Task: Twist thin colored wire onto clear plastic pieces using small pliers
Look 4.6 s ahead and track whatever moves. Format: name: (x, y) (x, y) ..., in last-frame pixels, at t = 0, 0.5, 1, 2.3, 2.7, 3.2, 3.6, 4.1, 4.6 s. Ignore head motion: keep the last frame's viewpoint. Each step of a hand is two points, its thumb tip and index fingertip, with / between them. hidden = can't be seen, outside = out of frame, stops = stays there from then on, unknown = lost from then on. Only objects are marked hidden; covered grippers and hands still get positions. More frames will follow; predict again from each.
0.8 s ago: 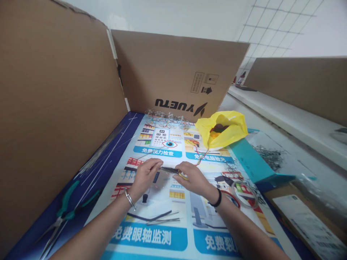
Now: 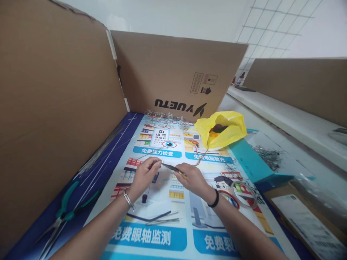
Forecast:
small yellow-handled pliers: (177, 170) (175, 169) (174, 172) (175, 170) (175, 170) (170, 183) (161, 186) (166, 181) (176, 168)
thin wire with clear plastic piece: (161, 163) (161, 162) (162, 165) (161, 165) (161, 164) (145, 154) (142, 157) (144, 156) (161, 169)
left hand: (160, 163)/(162, 164) (161, 161)/(161, 165) (162, 163)/(162, 167) (163, 165)/(157, 169) (161, 165)/(158, 169) (145, 153)/(145, 157) (142, 153)/(142, 157) (144, 153)/(144, 158) (161, 165)/(160, 170)
right hand: (174, 174)/(174, 173) (176, 173)/(175, 176) (175, 175)/(175, 179) (176, 173)/(177, 178) (174, 172)/(176, 177) (168, 187)/(173, 186) (158, 195)/(164, 189) (163, 186)/(169, 182) (173, 174)/(178, 172)

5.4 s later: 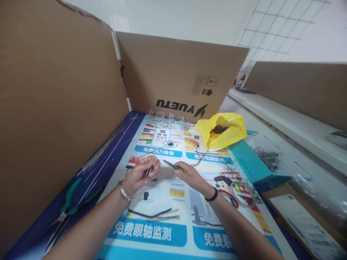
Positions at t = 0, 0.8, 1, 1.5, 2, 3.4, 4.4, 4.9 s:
thin wire with clear plastic piece: (150, 168) (153, 166) (155, 167) (156, 167) (163, 166) stops
left hand: (155, 161)/(154, 167) (156, 158)/(155, 165) (157, 158)/(156, 166) (156, 157)/(156, 164) (163, 161)/(164, 167) (162, 164)/(161, 168) stops

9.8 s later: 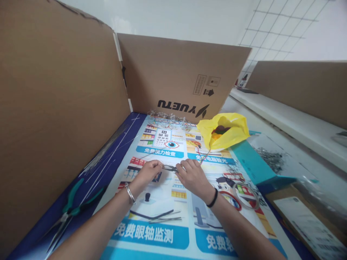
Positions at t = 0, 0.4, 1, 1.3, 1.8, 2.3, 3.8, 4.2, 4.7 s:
left hand: (162, 167)/(162, 170) (162, 168)/(162, 171) (164, 167)/(162, 172) (163, 167)/(162, 172) (163, 168)/(161, 171) (164, 167)/(164, 170) (162, 167)/(163, 170) (159, 162)/(159, 163) (163, 165)/(163, 167)
right hand: (177, 172)/(177, 167) (178, 171)/(177, 166) (178, 172)/(177, 167) (178, 171)/(177, 167) (180, 170)/(177, 166) (178, 171)/(178, 167) (177, 174)/(178, 172) (169, 179)/(174, 167) (171, 178)/(174, 166)

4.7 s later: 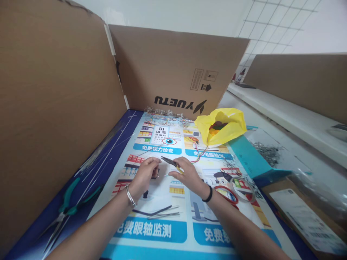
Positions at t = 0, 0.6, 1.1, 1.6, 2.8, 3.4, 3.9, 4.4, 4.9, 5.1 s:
small yellow-handled pliers: (176, 165) (180, 159) (178, 161) (181, 158) (179, 164) (179, 166) stops
left hand: (161, 162)/(160, 164) (163, 163)/(161, 166) (162, 162)/(161, 163) (166, 166)/(164, 167) (160, 160)/(159, 162) (159, 158)/(158, 162) (163, 165)/(159, 166) (165, 167)/(163, 168) (164, 165)/(164, 167) (163, 161)/(163, 166)
right hand: (169, 174)/(172, 163) (180, 164)/(179, 159) (172, 168)/(175, 161) (179, 163)/(178, 160) (178, 169)/(177, 168) (178, 170)/(176, 169) (178, 171)/(175, 169) (175, 171)/(174, 171) stops

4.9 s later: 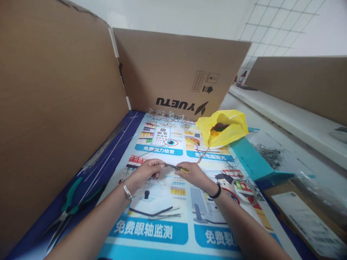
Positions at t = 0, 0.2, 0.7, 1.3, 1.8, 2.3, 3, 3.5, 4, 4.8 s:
thin wire with clear plastic piece: (164, 165) (164, 164) (164, 163) (165, 164) (163, 162) (161, 158) (162, 160) (163, 161) (165, 162) (162, 159)
left hand: (166, 166)/(166, 168) (165, 162)/(165, 167) (164, 162)/(165, 166) (165, 163)/(166, 168) (163, 160)/(164, 164) (159, 155)/(160, 159) (161, 158)/(163, 160) (161, 159)/(164, 161) (165, 161)/(166, 163) (161, 158)/(161, 159)
right hand: (176, 172)/(175, 172) (177, 171)/(175, 172) (177, 172)/(176, 169) (173, 172)/(172, 171) (172, 173)/(171, 173) (174, 170)/(176, 165) (174, 171)/(176, 165) (175, 170)/(175, 168) (173, 171)/(171, 169) (175, 170)/(175, 165)

